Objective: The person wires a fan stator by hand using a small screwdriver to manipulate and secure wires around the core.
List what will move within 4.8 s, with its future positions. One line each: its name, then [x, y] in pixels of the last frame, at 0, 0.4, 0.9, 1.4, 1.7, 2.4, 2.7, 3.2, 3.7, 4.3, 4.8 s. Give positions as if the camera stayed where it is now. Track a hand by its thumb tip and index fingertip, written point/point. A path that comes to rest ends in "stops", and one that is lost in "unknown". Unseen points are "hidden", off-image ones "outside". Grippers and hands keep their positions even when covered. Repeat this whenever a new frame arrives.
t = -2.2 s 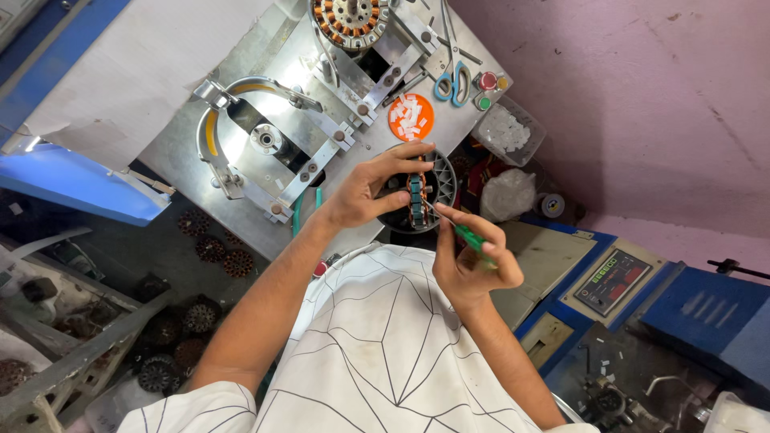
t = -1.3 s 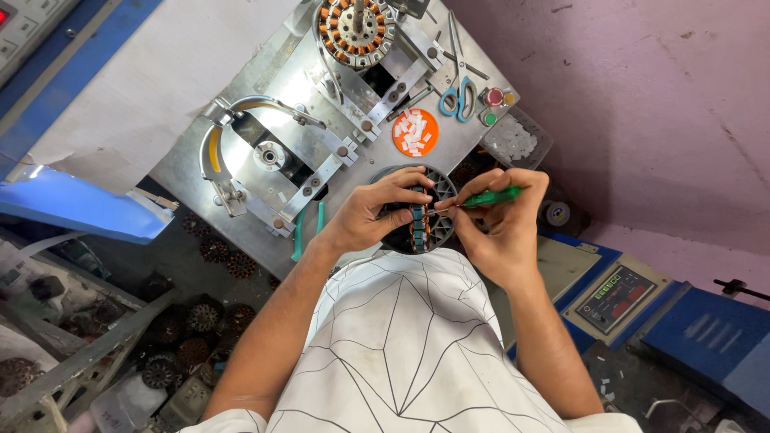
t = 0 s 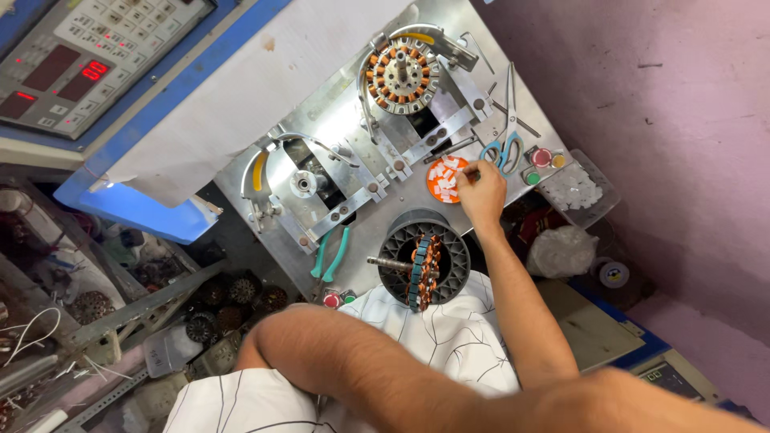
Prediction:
green-handled screwdriver: [473, 176] [486, 188] [490, 339] [445, 383] [451, 384] [448, 361] [447, 350] [435, 334] [466, 322] [471, 323] [494, 321]
teal fan stator with copper windings and shaft: [423, 271] [423, 271] [423, 271] [423, 271] [423, 271] [418, 291] [424, 295] [417, 291] [411, 297] [408, 314] [409, 315]
round black ribbed plastic holder: [423, 260] [423, 260] [423, 260] [423, 260] [423, 260] [423, 260] [423, 260] [423, 260] [423, 260] [423, 260] [422, 285]
small white insulation piece: hidden hidden [458, 300] [419, 354] [416, 349] [422, 306] [427, 304] [423, 298] hidden hidden hidden
left hand: outside [481, 241]/[480, 223] [450, 307]/[451, 291] [414, 351]/[417, 345] [406, 354]/[413, 343] [403, 301]/[421, 271] [412, 305]/[429, 284] [413, 294]/[426, 283] [411, 298]/[425, 282] [407, 315]/[427, 289] [427, 334]/[435, 257]
right hand: [459, 174]/[466, 173] [467, 188]/[475, 179] [460, 305]/[466, 300] [432, 353]/[431, 349] [420, 352]/[425, 343] [427, 312]/[432, 310] [428, 309]/[433, 310] [421, 308]/[423, 301] [432, 306]/[435, 297] [436, 301]/[443, 290] [489, 292]/[507, 270]

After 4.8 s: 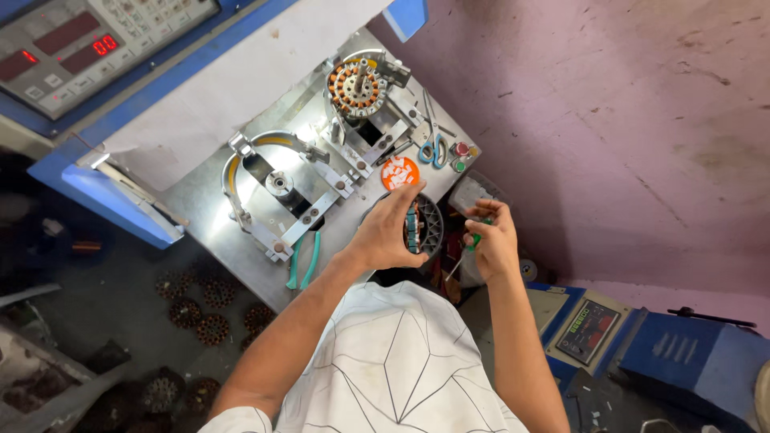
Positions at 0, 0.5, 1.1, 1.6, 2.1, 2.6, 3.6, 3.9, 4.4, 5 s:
green-handled screwdriver: [470, 247] [434, 265] [465, 237] [442, 245] [458, 206] [430, 218] [460, 208] [466, 234] [442, 272] [444, 259]
teal fan stator with copper windings and shaft: [413, 229] [408, 239] [409, 233] [414, 210] [410, 200] stops
small white insulation piece: hidden hidden hidden hidden hidden hidden [429, 199] [429, 226] [416, 254] [412, 245]
left hand: [425, 258]/[420, 181] [413, 253]/[407, 188] [393, 229]/[408, 200] [399, 223]/[410, 200] [399, 219]/[413, 197] [397, 217]/[409, 194] [422, 197]/[424, 193] [424, 226]/[423, 220] [412, 253]/[410, 247] [408, 250]/[408, 241]
right hand: [460, 221]/[469, 203] [425, 231]/[422, 217] [447, 233]/[486, 225] [426, 235]/[461, 247] [437, 209]/[476, 196] [420, 216]/[443, 207] [437, 201]/[442, 193] [435, 229]/[439, 216] [423, 253]/[425, 248] [416, 252]/[419, 245]

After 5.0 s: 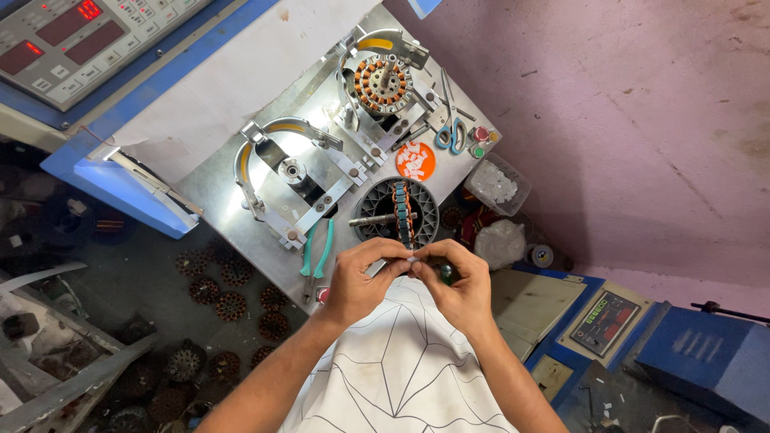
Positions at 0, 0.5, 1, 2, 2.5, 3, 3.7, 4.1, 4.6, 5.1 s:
green-handled screwdriver: [445, 272] [441, 247] [431, 252] [458, 226] [449, 221] [452, 224] [450, 233] [444, 230] [451, 225] [459, 225]
teal fan stator with copper windings and shaft: [403, 215] [405, 232] [404, 242] [404, 245] [404, 243] [408, 236] [407, 231] [408, 230] [407, 231] [400, 233]
small white insulation piece: [411, 257] [416, 228] hidden hidden hidden hidden hidden hidden hidden hidden
left hand: [407, 263]/[406, 254] [399, 233]/[407, 198] [404, 237]/[415, 215] [404, 242]/[415, 219] [404, 239]/[416, 214] [415, 266]/[421, 204] [413, 260]/[418, 201] [413, 260]/[419, 202] [412, 264]/[421, 205] [418, 264]/[407, 195]
right hand: [416, 264]/[419, 256] [420, 234]/[425, 227] [416, 239]/[418, 231] [424, 232]/[423, 227] [419, 228]/[419, 224] [423, 231]/[424, 226] [423, 234]/[424, 225] [420, 233]/[423, 225] [418, 235]/[423, 228] [452, 224]/[463, 198]

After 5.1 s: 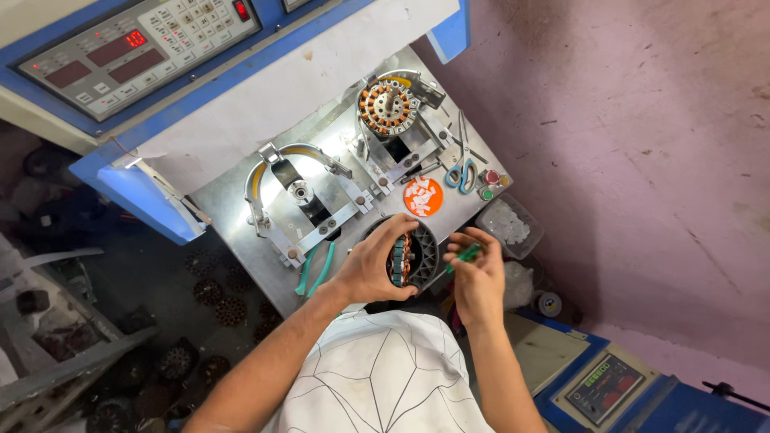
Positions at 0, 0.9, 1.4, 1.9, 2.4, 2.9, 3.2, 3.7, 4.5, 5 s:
green-handled screwdriver: [461, 259] [464, 289] [429, 297] [464, 262] [443, 257] [453, 244] [458, 236] [466, 225] [439, 304] [437, 295]
small white insulation piece: hidden hidden hidden hidden hidden hidden hidden [435, 214] [409, 300] [409, 272]
left hand: [415, 292]/[413, 222] [410, 279]/[421, 228] [398, 264]/[413, 242] [403, 259]/[420, 243] [404, 253]/[418, 240] [391, 248]/[409, 234] [393, 234]/[407, 220] [435, 219]/[432, 204] [404, 303]/[405, 291] [401, 279]/[402, 259]
right hand: [454, 257]/[468, 233] [438, 280]/[488, 279] [421, 282]/[444, 305] [443, 259]/[479, 253] [428, 250]/[448, 238] [450, 197]/[448, 189] [434, 196]/[432, 190] [445, 217]/[446, 211] [416, 302]/[418, 295] [416, 278]/[421, 270]

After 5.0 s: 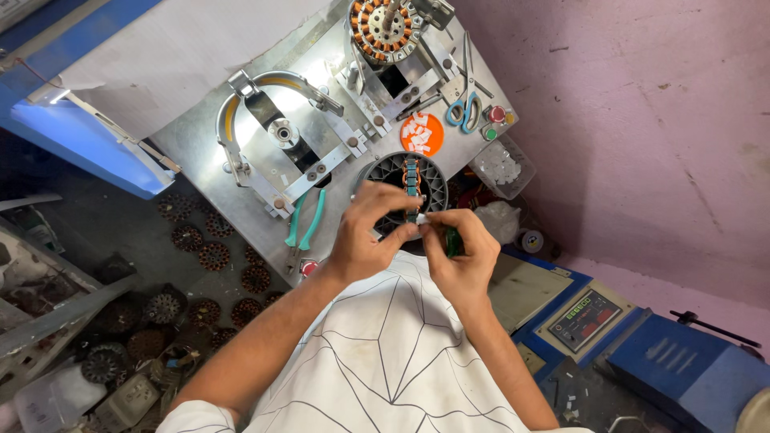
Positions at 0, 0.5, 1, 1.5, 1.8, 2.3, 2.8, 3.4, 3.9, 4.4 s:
green-handled screwdriver: [452, 243] [454, 233] [444, 224] [465, 204] [458, 202] [449, 207] [485, 213] [467, 253] [463, 258] [464, 233]
teal fan stator with copper windings and shaft: [411, 190] [421, 208] [420, 205] [414, 208] [412, 209] [412, 209] [414, 206] [420, 207] stops
left hand: [413, 227]/[414, 205] [415, 217]/[429, 191] [413, 209]/[429, 191] [409, 217]/[425, 183] [408, 223]/[426, 185] [406, 213]/[423, 181] [425, 239]/[432, 160] [412, 213]/[431, 187] [414, 213]/[431, 189] [414, 217]/[431, 193]
right hand: [428, 225]/[435, 216] [432, 215]/[439, 211] [427, 219]/[431, 207] [431, 208]/[432, 200] [427, 210]/[430, 202] [421, 210]/[427, 198] [480, 211]/[517, 201] [445, 237]/[484, 271] [445, 242]/[484, 281] [445, 224]/[481, 249]

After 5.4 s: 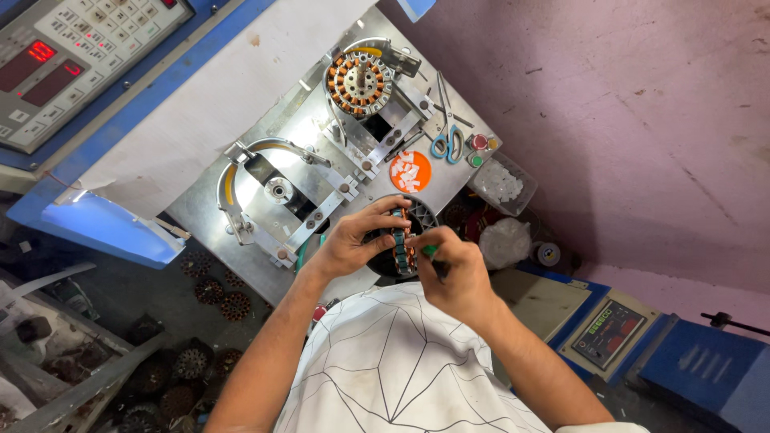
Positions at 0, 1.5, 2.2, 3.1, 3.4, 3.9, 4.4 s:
green-handled screwdriver: [428, 250] hidden [451, 292] [428, 278] [425, 269] [444, 237] [443, 234]
teal fan stator with copper windings and shaft: [402, 242] hidden [395, 227] [394, 246] [391, 248] [390, 252] [387, 257]
small white insulation piece: hidden hidden [408, 272] [403, 247] [401, 248] hidden hidden
left hand: [397, 244]/[408, 225] [369, 247]/[371, 240] [400, 276]/[398, 268] [391, 252]/[402, 231] [391, 248]/[402, 230] [391, 249]/[401, 228] [390, 268]/[401, 232]
right hand: [419, 249]/[443, 246] [397, 261]/[401, 257] [411, 278]/[415, 270] [405, 254]/[411, 250] [404, 257]/[404, 247] [411, 252]/[412, 243] [409, 253]/[412, 245]

